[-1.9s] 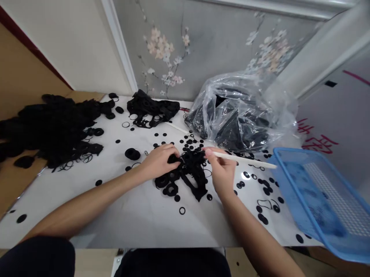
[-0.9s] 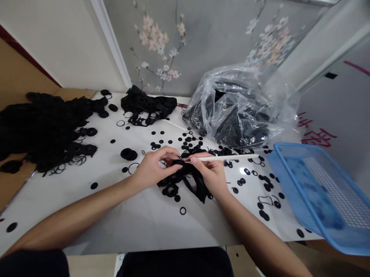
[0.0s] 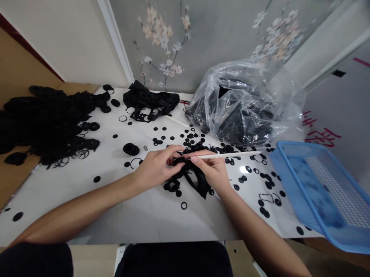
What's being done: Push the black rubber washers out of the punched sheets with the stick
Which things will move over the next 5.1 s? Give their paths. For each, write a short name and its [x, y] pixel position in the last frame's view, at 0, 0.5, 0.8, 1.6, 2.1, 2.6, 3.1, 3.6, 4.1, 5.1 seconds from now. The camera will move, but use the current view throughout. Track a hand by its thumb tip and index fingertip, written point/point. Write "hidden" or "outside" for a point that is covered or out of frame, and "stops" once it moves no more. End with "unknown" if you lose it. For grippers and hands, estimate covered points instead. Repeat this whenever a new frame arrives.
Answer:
white stick: [224, 155] [222, 176] [233, 168] [241, 154] [242, 152] [244, 154] [232, 155] [226, 156] [230, 160] [209, 176]
black punched rubber sheet: [188, 171] [187, 173] [189, 169] [189, 165] [189, 165] [189, 165] [190, 165] [190, 168] [188, 167] [184, 164]
black rubber washer: hidden hidden [176, 158] [147, 135] [131, 150] stops
left hand: [182, 163]/[184, 151] [182, 165]/[184, 151] [177, 158]/[183, 146] [147, 136]/[143, 131] [123, 145]/[128, 144] [143, 149]/[149, 134] [178, 153]/[178, 146] [180, 160]/[178, 144] [180, 158]/[178, 145] [180, 160]/[171, 152]
right hand: [192, 158]/[187, 157] [189, 164]/[181, 165] [201, 150]/[194, 151] [203, 147]/[202, 147] [204, 148]/[202, 148] [203, 149]/[202, 147] [196, 156]/[195, 154] [194, 158]/[191, 158] [191, 161]/[189, 159] [188, 158]/[178, 157]

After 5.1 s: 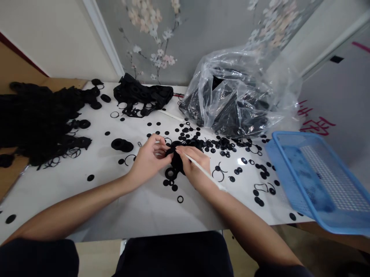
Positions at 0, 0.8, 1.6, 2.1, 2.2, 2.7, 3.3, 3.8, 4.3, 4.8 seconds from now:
white stick: [203, 170] [233, 140] [253, 135] [259, 135] [256, 135] [253, 135] [264, 136] [226, 140] [229, 141] [230, 142]
black punched rubber sheet: [178, 159] [186, 158] [191, 157] [191, 157] [191, 157] [191, 157] [192, 157] [192, 159] [193, 162] [192, 163]
black rubber washer: hidden [169, 149] [144, 126] [114, 134] [109, 140] [112, 143] stops
left hand: [174, 155]/[164, 147] [163, 146]/[171, 143] [147, 126]/[143, 121] [114, 134]/[116, 128] [109, 139]/[110, 134] [113, 137]/[114, 135] [185, 162]/[183, 151] [175, 155]/[184, 144] [176, 159]/[182, 147] [176, 159]/[182, 146]
right hand: [182, 153]/[171, 152] [200, 136]/[197, 141] [216, 129]/[216, 131] [217, 130]/[218, 130] [216, 131]/[217, 130] [214, 132]/[215, 131] [223, 126]/[221, 126] [195, 144]/[191, 142] stops

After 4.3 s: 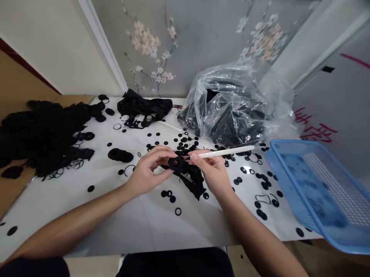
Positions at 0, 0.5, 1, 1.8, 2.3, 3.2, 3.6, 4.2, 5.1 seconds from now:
white stick: [223, 152] [224, 153] [223, 169] [234, 156] [231, 155] [220, 146] [228, 148] [236, 164] [219, 161]
black rubber washer: [175, 163] [174, 163] [175, 163] [115, 140] [116, 150] stops
black rubber washer: hidden hidden hidden hidden hidden hidden [179, 154] [181, 158] [173, 160]
left hand: [172, 170]/[177, 158] [173, 170]/[178, 158] [179, 166]/[178, 158] [119, 142]/[116, 137] [111, 145]/[115, 144] [179, 154]/[178, 153] [179, 154]/[175, 147] [181, 162]/[178, 154] [175, 160]/[181, 160]
right hand: [191, 155]/[189, 155] [190, 158]/[188, 156] [185, 162]/[180, 162] [197, 151]/[195, 149] [195, 151]/[195, 150] [201, 168]/[201, 173] [197, 151]/[193, 151] [192, 157]/[188, 156] [196, 151]/[188, 151]

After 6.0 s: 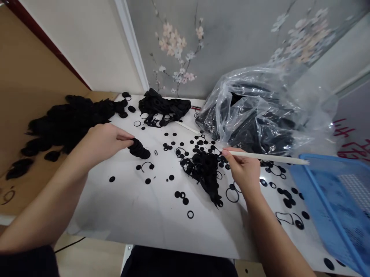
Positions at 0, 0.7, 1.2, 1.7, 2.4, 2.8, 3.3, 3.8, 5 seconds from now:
white stick: [267, 158] [275, 156] [285, 153] [256, 155] [256, 173] [236, 176] [248, 156] [237, 190] [244, 168]
black punched rubber sheet: [205, 172] [205, 172] [207, 171] [209, 174] [208, 181] [204, 176] [207, 177] [204, 178] [201, 165]
black rubber washer: hidden hidden hidden hidden hidden [203, 161] [202, 160] [200, 161] [194, 153]
left hand: [131, 141]/[132, 141] [134, 141]/[140, 130] [199, 160]/[199, 156] [204, 162]/[203, 159] [201, 168]/[206, 164] [203, 162]/[205, 156] [203, 164]/[203, 156] [202, 165]/[202, 159] [195, 154]/[193, 146]
right hand: [224, 151]/[222, 154] [229, 150]/[227, 150] [237, 146]/[234, 146] [221, 156]/[216, 155] [210, 163]/[205, 162] [212, 157]/[202, 156] [211, 156]/[208, 155] [209, 162]/[198, 160] [199, 173]/[196, 170]

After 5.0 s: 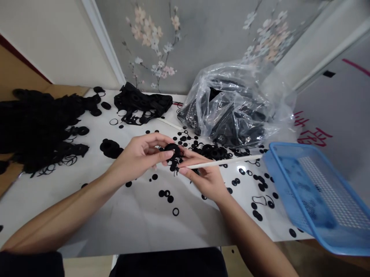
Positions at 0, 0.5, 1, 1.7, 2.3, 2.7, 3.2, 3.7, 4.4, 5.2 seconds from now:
white stick: [223, 162] [233, 142] [319, 155] [276, 137] [250, 153] [255, 168] [229, 188] [240, 158] [251, 151] [250, 149]
black punched rubber sheet: [184, 163] [195, 165] [195, 164] [199, 165] [200, 167] [199, 168] [192, 164] [196, 165] [195, 161] [194, 166]
black rubber washer: [171, 151] [149, 133] [148, 159] stops
left hand: [175, 152]/[173, 144] [153, 130]/[155, 128] [149, 154]/[156, 151] [212, 150]/[208, 146] [197, 161]/[191, 151] [193, 162]/[187, 154] [186, 161]/[186, 151] [178, 156]/[186, 158] unknown
right hand: [180, 172]/[177, 168] [200, 159]/[198, 162] [271, 136]/[273, 136] [233, 148]/[230, 149] [207, 155]/[204, 152] [202, 159]/[197, 156] [197, 157]/[188, 154] [207, 146]/[201, 147] [208, 147]/[205, 150] [211, 154]/[207, 153]

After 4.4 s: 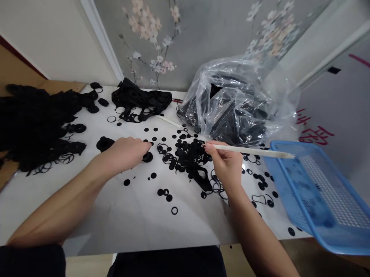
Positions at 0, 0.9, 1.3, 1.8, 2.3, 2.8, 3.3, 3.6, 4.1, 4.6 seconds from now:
white stick: [252, 151] [252, 148] [224, 146] [226, 144] [231, 146] [215, 170] [241, 154] [245, 143] [254, 155] [229, 189]
black punched rubber sheet: [194, 160] [193, 165] [187, 168] [187, 174] [186, 174] [185, 174] [187, 167] [189, 166] [193, 167] [189, 172]
right hand: [207, 146]/[204, 148] [210, 154]/[207, 152] [200, 164]/[198, 165] [199, 156]/[196, 155] [199, 156]/[196, 155] [197, 155]/[187, 156] [207, 145]/[201, 151] [211, 143]/[209, 149] [213, 149]/[207, 143] [188, 166]/[188, 162]

